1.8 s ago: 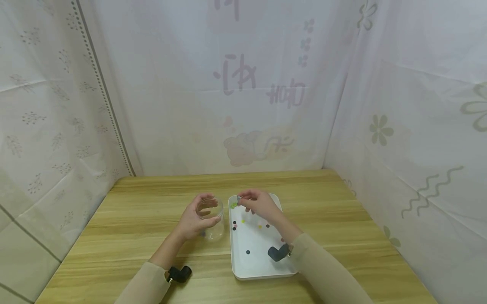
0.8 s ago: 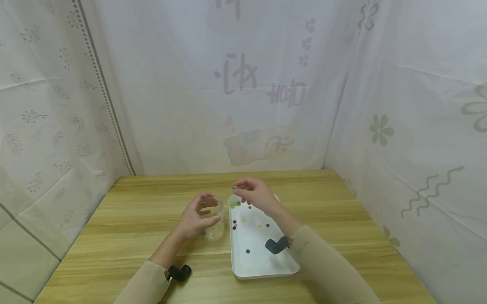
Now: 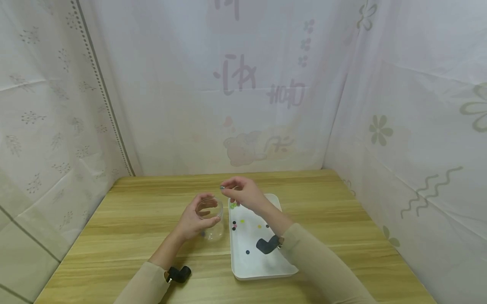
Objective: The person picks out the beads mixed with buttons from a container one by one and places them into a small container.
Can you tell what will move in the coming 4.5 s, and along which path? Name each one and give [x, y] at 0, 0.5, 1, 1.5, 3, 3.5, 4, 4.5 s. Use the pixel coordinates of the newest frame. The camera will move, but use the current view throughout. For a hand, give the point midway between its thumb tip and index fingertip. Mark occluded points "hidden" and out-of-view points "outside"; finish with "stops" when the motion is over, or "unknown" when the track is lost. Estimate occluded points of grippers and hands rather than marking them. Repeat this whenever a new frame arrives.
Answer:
light blue bead: [222, 187] [214, 191] [207, 196] [204, 199] hidden hidden hidden hidden
right hand: [230, 190] [221, 193] [214, 199] [211, 201] [240, 183] [251, 183] [255, 190] [246, 202]

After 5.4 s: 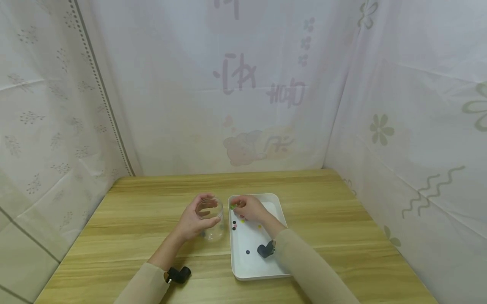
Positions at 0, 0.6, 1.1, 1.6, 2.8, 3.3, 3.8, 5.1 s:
green bead: [234, 205] [234, 206] [234, 207] [235, 205] [240, 198] [241, 197] [238, 196] [215, 194]
right hand: [241, 208] [241, 211] [240, 212] [241, 209] [248, 201] [248, 200] [246, 199] [222, 197]

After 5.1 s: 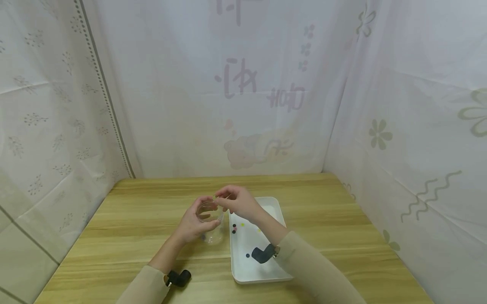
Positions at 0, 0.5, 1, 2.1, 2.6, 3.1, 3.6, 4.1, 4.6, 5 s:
right hand: [222, 200] [218, 201] [216, 203] [240, 187] [253, 186] [254, 190] [246, 198] [242, 208] [241, 211] [240, 212]

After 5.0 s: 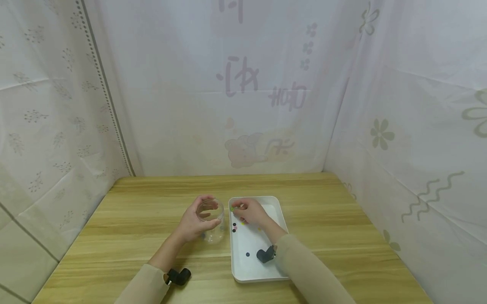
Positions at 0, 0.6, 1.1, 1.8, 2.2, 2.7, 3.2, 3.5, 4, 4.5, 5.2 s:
yellow-green bead: [232, 209] [233, 209] [233, 209] [234, 209] [235, 206] [237, 200] [239, 194] [241, 190] [238, 188] [228, 189] [214, 195]
right hand: [241, 210] [241, 213] [241, 215] [241, 213] [243, 208] [245, 202] [246, 196] [248, 191] [244, 190] [234, 192] [221, 198]

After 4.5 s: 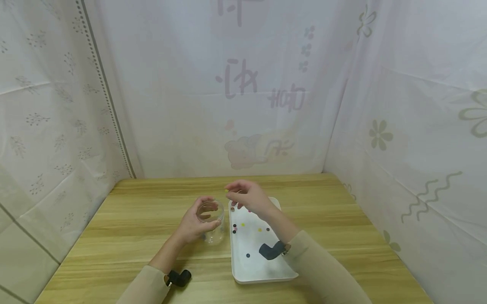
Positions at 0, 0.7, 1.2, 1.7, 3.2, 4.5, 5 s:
yellow-green bead: [228, 191] [213, 197] [208, 200] [206, 203] [210, 241] stops
right hand: [234, 194] [220, 200] [217, 202] [215, 203] [253, 187] [244, 200] [243, 205]

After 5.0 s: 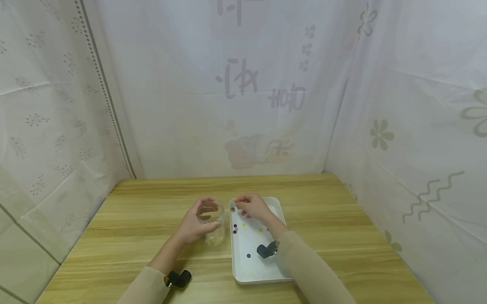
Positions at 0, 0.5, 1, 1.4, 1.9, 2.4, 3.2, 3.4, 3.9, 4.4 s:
brown bead: [233, 209] [233, 209] [233, 209] [233, 210] [233, 211] [232, 211] [236, 203] [237, 200] [239, 195] [241, 192]
right hand: [244, 204] [244, 203] [242, 209] [241, 212] [241, 214] [241, 213] [244, 204] [245, 202] [247, 197] [250, 195]

